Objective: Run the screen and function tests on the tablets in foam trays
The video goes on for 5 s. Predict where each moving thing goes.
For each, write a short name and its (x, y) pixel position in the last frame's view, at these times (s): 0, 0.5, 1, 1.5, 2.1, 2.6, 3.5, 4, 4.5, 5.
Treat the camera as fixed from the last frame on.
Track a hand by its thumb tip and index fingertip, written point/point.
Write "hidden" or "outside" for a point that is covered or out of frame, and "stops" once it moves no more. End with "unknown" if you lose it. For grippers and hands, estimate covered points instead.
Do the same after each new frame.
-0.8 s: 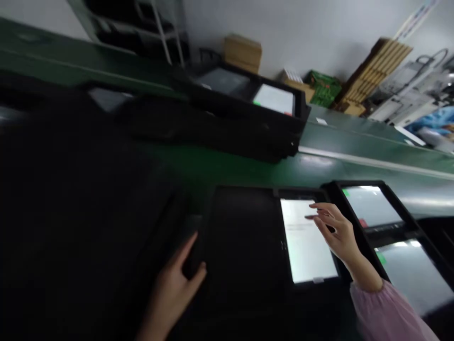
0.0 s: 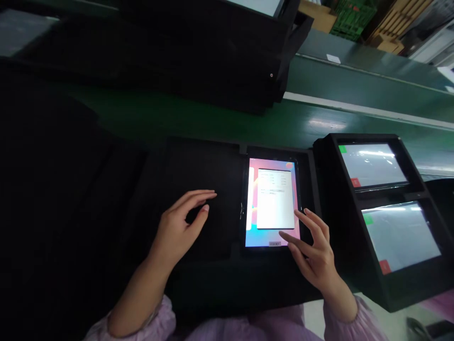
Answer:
right hand: (290, 239)/(279, 233) (289, 223)/(280, 219) (295, 218)/(284, 215) (292, 219)/(280, 210) (293, 218)/(282, 211) (298, 201)/(287, 196) (289, 205)/(278, 199) (271, 210)/(260, 203) (290, 199)/(280, 193) (301, 198)/(290, 190)

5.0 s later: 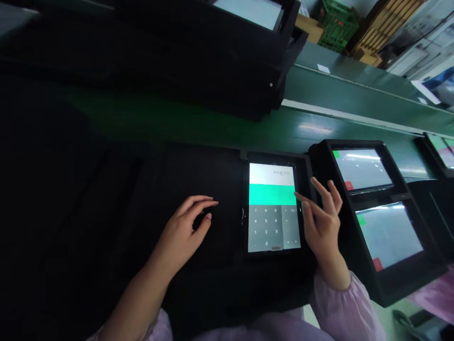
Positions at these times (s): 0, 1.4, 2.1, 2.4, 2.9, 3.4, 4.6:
right hand: (302, 202)/(291, 195) (280, 190)/(272, 181) (284, 190)/(271, 182) (280, 194)/(266, 186) (261, 215)/(246, 203) (293, 186)/(279, 182) (282, 192)/(270, 186)

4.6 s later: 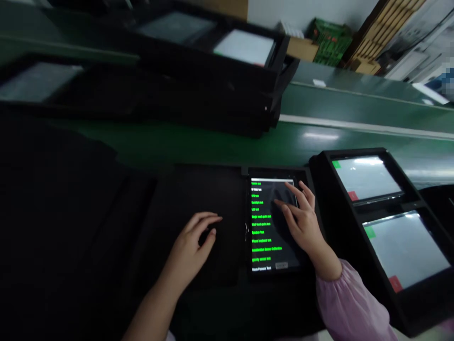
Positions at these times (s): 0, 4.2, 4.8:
right hand: (285, 208)/(273, 202) (253, 304)/(241, 274) (331, 219)/(282, 216)

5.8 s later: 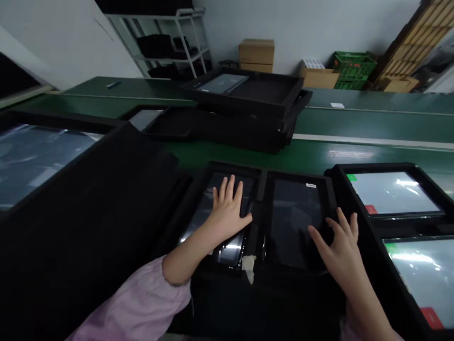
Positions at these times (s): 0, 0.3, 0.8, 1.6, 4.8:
black foam tray with two tablets and a tape scrap: (257, 220) (257, 220) (257, 220) (257, 220) (263, 227)
left hand: (248, 212)/(240, 182) (249, 198)/(246, 168) (252, 181)/(253, 162) (179, 213)/(173, 197) (193, 210)/(189, 208)
right hand: (309, 227)/(319, 218) (310, 215)/(318, 210) (306, 199)/(315, 190) (279, 237)/(259, 231) (348, 238)/(347, 236)

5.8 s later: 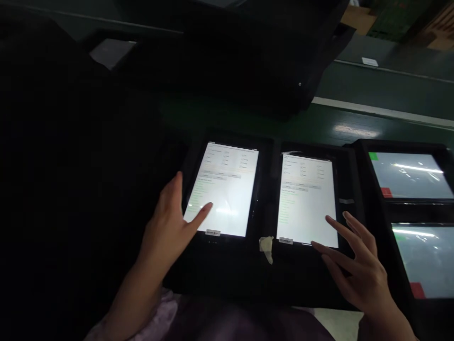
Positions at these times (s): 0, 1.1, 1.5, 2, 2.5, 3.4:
left hand: (207, 199)/(176, 173) (185, 211)/(172, 181) (190, 209)/(179, 180) (193, 214)/(178, 178) (191, 214)/(179, 179) (168, 174)/(179, 174)
right hand: (325, 249)/(311, 245) (316, 250)/(300, 247) (306, 250)/(289, 239) (310, 243)/(293, 234) (299, 244)/(286, 235) (341, 195)/(328, 190)

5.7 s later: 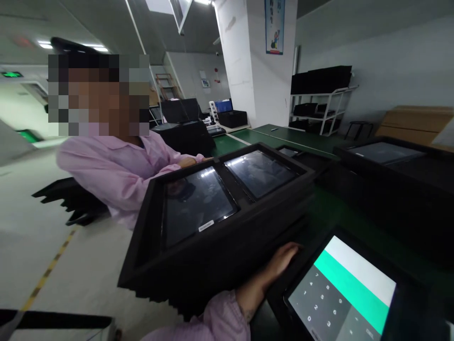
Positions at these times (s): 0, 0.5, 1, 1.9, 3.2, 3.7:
black foam tray with two tablets and a tape scrap: (362, 308) (409, 332) (366, 313) outside outside outside

